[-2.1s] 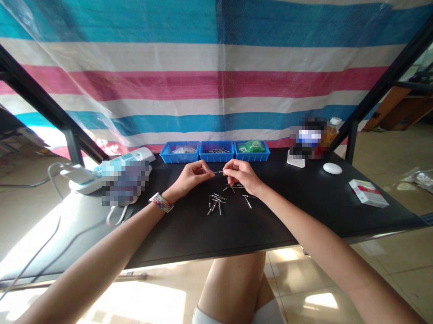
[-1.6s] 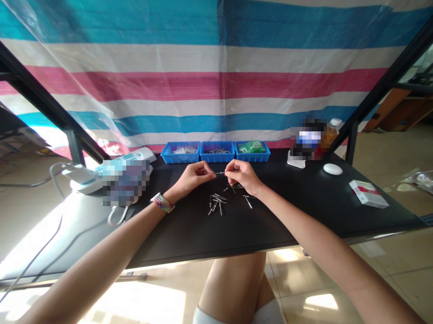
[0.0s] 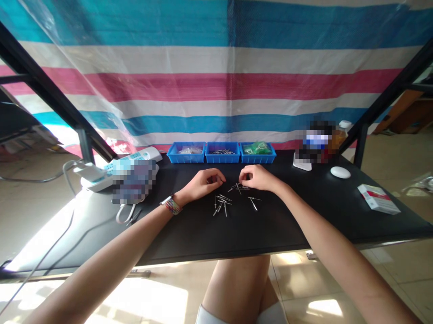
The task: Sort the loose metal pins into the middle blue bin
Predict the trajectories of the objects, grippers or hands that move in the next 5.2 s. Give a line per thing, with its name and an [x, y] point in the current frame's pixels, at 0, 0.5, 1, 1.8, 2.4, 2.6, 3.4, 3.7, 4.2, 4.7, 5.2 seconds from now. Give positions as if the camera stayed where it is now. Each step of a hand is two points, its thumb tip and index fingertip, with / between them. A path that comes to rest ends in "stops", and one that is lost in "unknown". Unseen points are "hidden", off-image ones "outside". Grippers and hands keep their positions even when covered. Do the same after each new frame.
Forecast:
thin metal pin: [239, 184] [238, 176] [226, 175] stops
left hand: [223, 183]/[225, 183] [224, 181]/[224, 181] [223, 174]/[222, 184] [226, 176]/[218, 176] [226, 177]/[218, 177] [225, 178]/[217, 176] [222, 171]/[219, 180] [223, 174]/[218, 179] [224, 177]/[216, 177] [225, 177]/[217, 177] [223, 171]/[220, 181]
right hand: [243, 183]/[240, 183] [243, 176]/[243, 176] [230, 176]/[233, 176] [230, 173]/[234, 176] [230, 175]/[233, 179] [229, 176]/[233, 179] [230, 177]/[232, 177] [229, 177]/[231, 176] [230, 173]/[233, 178] [229, 173]/[232, 177] [229, 174]/[232, 173]

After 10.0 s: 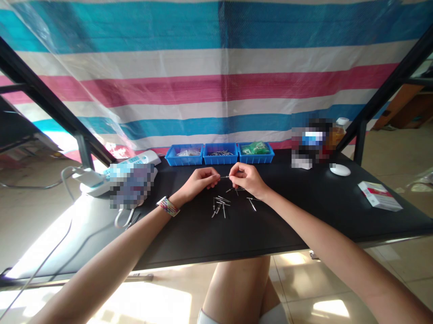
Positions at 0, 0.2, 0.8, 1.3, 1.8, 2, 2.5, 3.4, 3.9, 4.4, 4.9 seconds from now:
thin metal pin: [225, 176] [225, 176] [224, 175] [225, 176] [234, 151] [230, 138] [224, 156] hidden hidden hidden hidden
thin metal pin: [229, 190] [229, 190] [229, 190] [229, 190] [229, 190] [229, 190] [226, 191] [221, 172] [221, 173] [220, 171] [221, 169]
left hand: [222, 176]/[217, 181] [222, 177]/[217, 180] [223, 178]/[217, 178] [223, 179]/[217, 178] [227, 188]/[226, 187] [228, 191]/[232, 188] [225, 191]/[228, 191] [221, 175]/[217, 174] [221, 176]/[217, 173] [214, 166]/[212, 176] [218, 169]/[214, 175]
right hand: [227, 179]/[233, 177] [227, 178]/[233, 176] [227, 177]/[231, 176] [227, 177]/[231, 175] [238, 153]/[241, 155] [237, 143]/[235, 144] [233, 156]/[229, 158] [225, 172]/[225, 175] [224, 174]/[226, 176] [225, 172]/[227, 172] [225, 171]/[227, 170]

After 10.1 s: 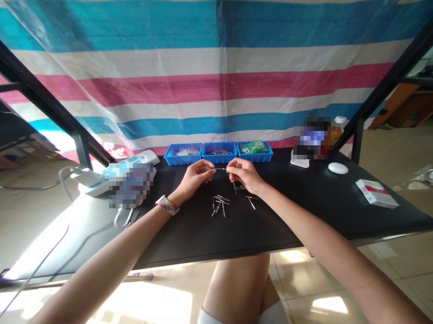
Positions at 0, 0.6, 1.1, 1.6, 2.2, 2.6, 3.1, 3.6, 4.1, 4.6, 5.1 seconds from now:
thin metal pin: [221, 168] [224, 154] hidden hidden hidden hidden hidden hidden hidden hidden hidden
thin metal pin: [235, 189] [235, 189] [235, 189] [233, 187] [231, 184] [228, 177] [222, 169] stops
left hand: [218, 170]/[214, 168] [216, 171]/[215, 171] [217, 174]/[216, 174] [218, 174]/[217, 174] [218, 174]/[217, 174] [217, 171]/[218, 175] [218, 170]/[217, 179] [218, 170]/[215, 177] stops
right hand: [225, 168]/[229, 168] [229, 155]/[229, 158] [232, 187]/[231, 183] [233, 187]/[233, 184] [232, 186]/[231, 185] [227, 170]/[228, 170] [226, 166]/[228, 166] [225, 168]/[227, 168] stops

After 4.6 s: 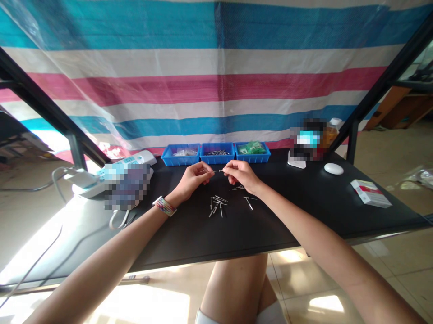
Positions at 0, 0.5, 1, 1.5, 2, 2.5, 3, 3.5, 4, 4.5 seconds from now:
left hand: [217, 174]/[211, 174] [211, 167]/[211, 176] [213, 169]/[210, 175] [216, 172]/[211, 173] [216, 173]/[210, 171] [211, 167]/[211, 176] [214, 168]/[210, 176] [217, 171]/[213, 172] [217, 171]/[213, 173] [212, 170]/[211, 173]

